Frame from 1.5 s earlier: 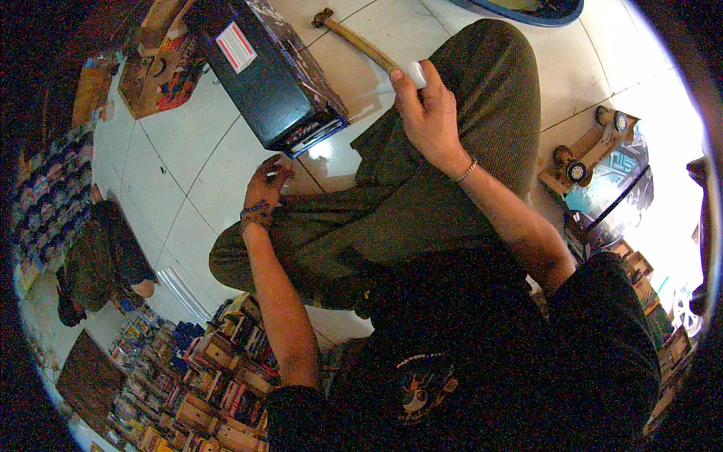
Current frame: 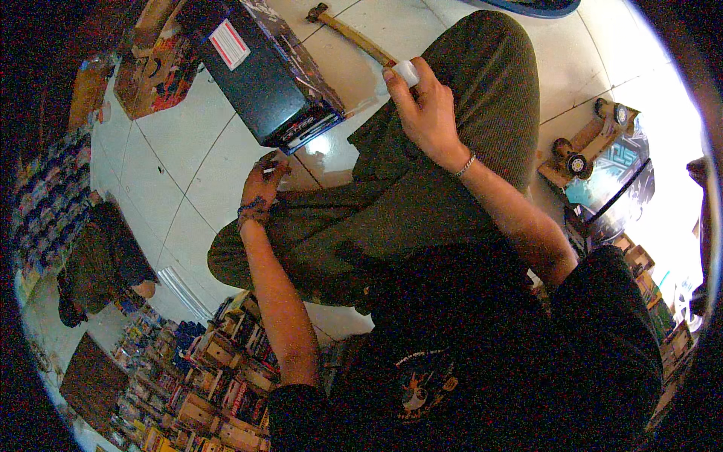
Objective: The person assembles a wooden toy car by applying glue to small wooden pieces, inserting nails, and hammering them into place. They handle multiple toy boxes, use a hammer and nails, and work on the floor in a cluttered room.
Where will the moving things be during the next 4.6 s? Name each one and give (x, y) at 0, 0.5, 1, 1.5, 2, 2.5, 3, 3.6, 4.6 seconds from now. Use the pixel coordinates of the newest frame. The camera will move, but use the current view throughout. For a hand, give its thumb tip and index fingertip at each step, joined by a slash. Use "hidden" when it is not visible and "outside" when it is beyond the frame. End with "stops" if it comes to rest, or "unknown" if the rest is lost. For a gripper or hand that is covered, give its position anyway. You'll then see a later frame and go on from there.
small white glue bottle: (406, 73) (414, 71) (409, 104) (354, 141) (338, 140) (344, 138) (373, 147) stops
left hand: (285, 164)/(276, 153) (313, 159)/(279, 131) (356, 143)/(323, 93) (354, 141)/(337, 106) (356, 148)/(342, 115) (358, 149)/(343, 118) stops
right hand: (385, 76)/(402, 77) (394, 72)/(409, 75) (386, 99)/(406, 101) (331, 139)/(348, 129) (320, 138)/(328, 130) (325, 137)/(334, 127) (352, 147)/(362, 133) (355, 148)/(363, 135) (352, 156)/(360, 137)

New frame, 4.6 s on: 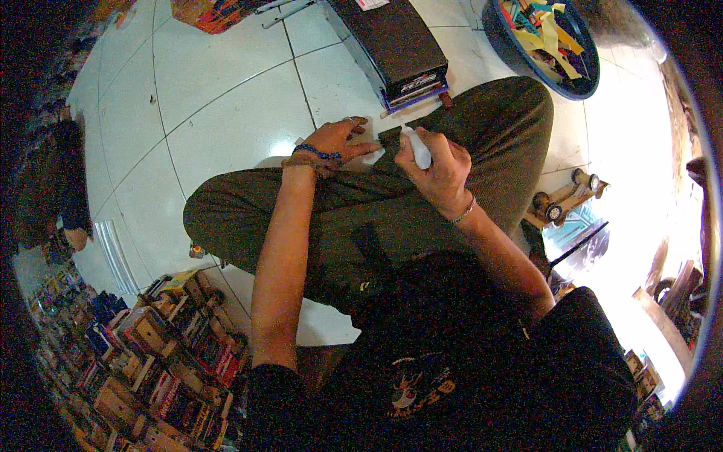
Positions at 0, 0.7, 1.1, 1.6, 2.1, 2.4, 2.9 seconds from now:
small white glue bottle: (418, 148) (405, 145) (408, 146) (407, 149) (484, 141) (499, 123) (508, 99)
black box-shaped toy vehicle with red-and-white label: (391, 40) (391, 40) (391, 40) (391, 40) (391, 40) (385, 27) (372, 14)
left hand: (377, 149)/(362, 123) (375, 151)/(362, 125) (377, 153)/(365, 124) (379, 154)/(367, 123) (364, 46)/(313, 30) (433, 34)/(347, 3) (394, 2)/outside
right hand: (393, 147)/(413, 132) (391, 137)/(404, 128) (392, 139)/(405, 130) (391, 143)/(406, 133) (468, 135)/(490, 128) (502, 122)/(510, 123) (514, 96)/(512, 98)

